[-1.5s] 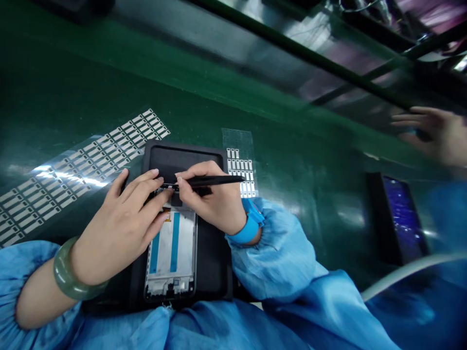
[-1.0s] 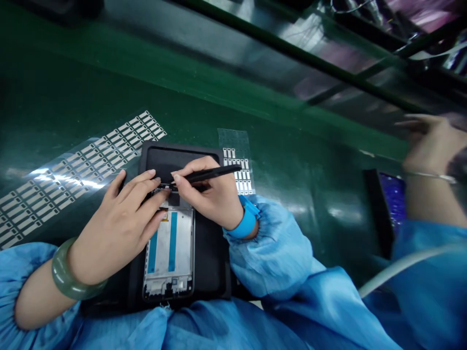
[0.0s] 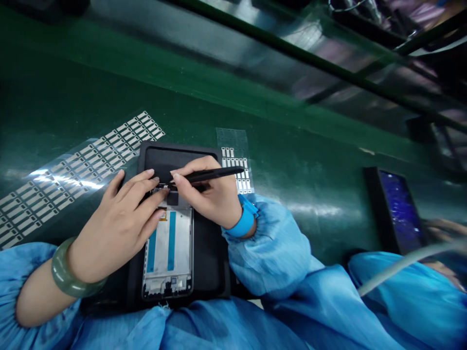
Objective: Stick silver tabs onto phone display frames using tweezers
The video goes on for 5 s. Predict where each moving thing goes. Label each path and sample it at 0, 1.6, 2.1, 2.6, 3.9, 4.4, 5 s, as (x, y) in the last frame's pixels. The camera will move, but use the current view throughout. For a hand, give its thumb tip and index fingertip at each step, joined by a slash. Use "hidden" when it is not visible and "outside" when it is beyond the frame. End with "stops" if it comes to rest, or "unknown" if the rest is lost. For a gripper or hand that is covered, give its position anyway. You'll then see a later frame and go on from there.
black tweezers: (208, 175) hidden (289, 136) (264, 140) (259, 152) (218, 154) (200, 164)
black tray with phone display frame: (180, 224) hidden (218, 47) stops
black tray with phone display frame: hidden outside outside (73, 229) (154, 243) stops
partly used clear sheet of silver tabs: (239, 181) (239, 181) (239, 181) (239, 181) (231, 234) (231, 180) (231, 180)
small silver tab: hidden hidden hidden hidden (205, 168) (164, 182) (160, 186)

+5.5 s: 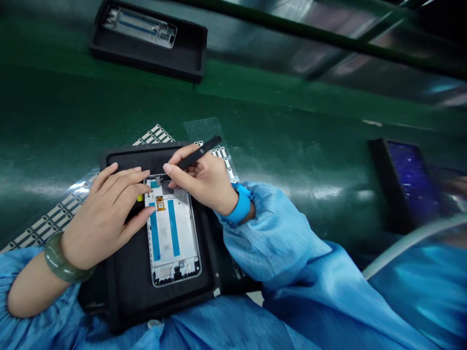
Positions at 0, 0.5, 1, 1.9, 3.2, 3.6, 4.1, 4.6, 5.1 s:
black tweezers: (193, 157) (193, 158) (192, 158) (194, 155) (200, 147) (190, 156) (191, 155) (186, 156) (195, 155)
left hand: (150, 209)/(149, 193) (148, 208)/(158, 187) (150, 207)/(153, 189) (149, 206)/(153, 187) (150, 204)/(161, 182) stops
right hand: (162, 170)/(171, 165) (162, 171)/(169, 166) (163, 169)/(169, 166) (162, 170)/(169, 165) (167, 156)/(172, 145) (163, 166)/(164, 159) (166, 163)/(165, 158) (165, 163)/(161, 159) (166, 164)/(168, 161)

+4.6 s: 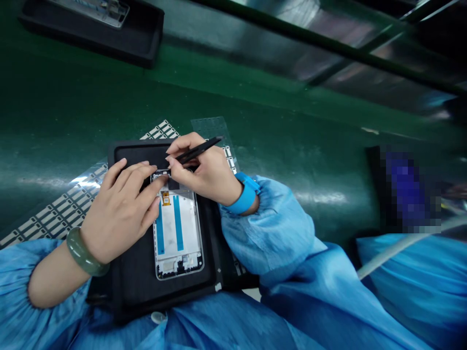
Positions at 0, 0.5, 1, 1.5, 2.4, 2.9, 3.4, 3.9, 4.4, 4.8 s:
black tweezers: (193, 154) (202, 153) (199, 154) (200, 153) (200, 157) (198, 162) (196, 163) (192, 153) (196, 154) (199, 152)
right hand: (172, 160)/(168, 155) (173, 160)/(175, 157) (171, 161)/(174, 159) (171, 161)/(174, 159) (171, 163)/(175, 161) (171, 164)/(172, 165) (170, 165)/(170, 164) (170, 159)/(168, 158) (172, 162)/(169, 158) (171, 160)/(173, 158)

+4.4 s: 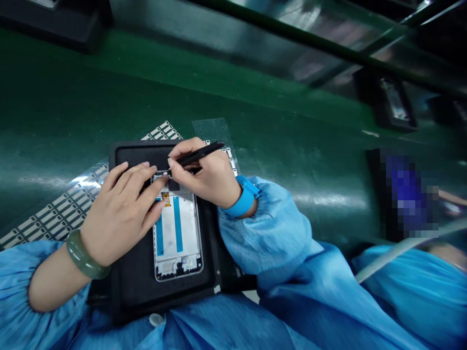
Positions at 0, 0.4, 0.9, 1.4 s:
black tweezers: (196, 156) (200, 154) (194, 157) (191, 165)

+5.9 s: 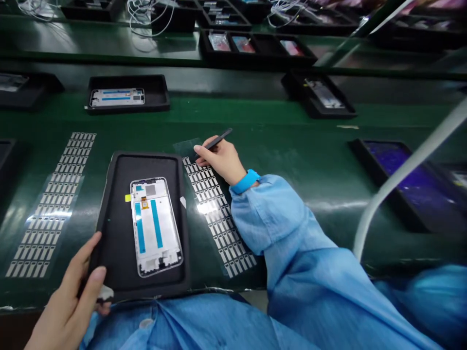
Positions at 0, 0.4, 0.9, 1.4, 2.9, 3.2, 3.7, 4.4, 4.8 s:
black tweezers: (213, 144) (201, 145) (204, 145) (202, 144) (168, 147) (163, 160) (166, 157) (161, 166) (164, 174)
black tray with phone display frame and tape scrap: (143, 226) (152, 233) (155, 229) stops
small silver tab: hidden hidden hidden hidden (138, 171) (137, 181) (137, 175) (135, 181) (135, 182)
left hand: (103, 282)/(96, 239) (162, 234)/(168, 205) (204, 196)/(200, 181) (203, 194)/(199, 181) (138, 203)/(136, 192) (139, 208)/(136, 200) (136, 195)/(137, 189) (134, 191)/(136, 190) (127, 190)/(129, 191)
right hand: (193, 146)/(202, 148) (184, 145)/(194, 149) (188, 144)/(195, 147) (185, 143)/(193, 146) (144, 155)/(154, 156) (139, 172)/(150, 170) (143, 161)/(154, 165) (138, 178)/(148, 173) (143, 183)/(147, 177)

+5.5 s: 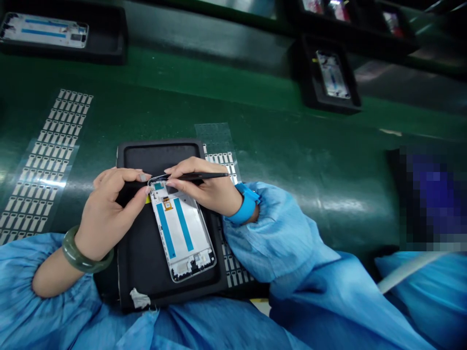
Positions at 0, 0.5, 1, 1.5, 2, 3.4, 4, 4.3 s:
black tweezers: (195, 176) (197, 181) (197, 179) (199, 163) (198, 163) (198, 171) (197, 171) (196, 175)
left hand: (147, 187)/(145, 179) (151, 190)/(151, 180) (151, 190)/(150, 180) (153, 191)/(153, 179) (156, 188)/(160, 182) (156, 188)/(154, 172) stops
right hand: (169, 186)/(170, 178) (170, 190)/(171, 183) (170, 189)/(172, 181) (171, 174)/(177, 169) (168, 177)/(176, 170) (171, 179)/(174, 173) stops

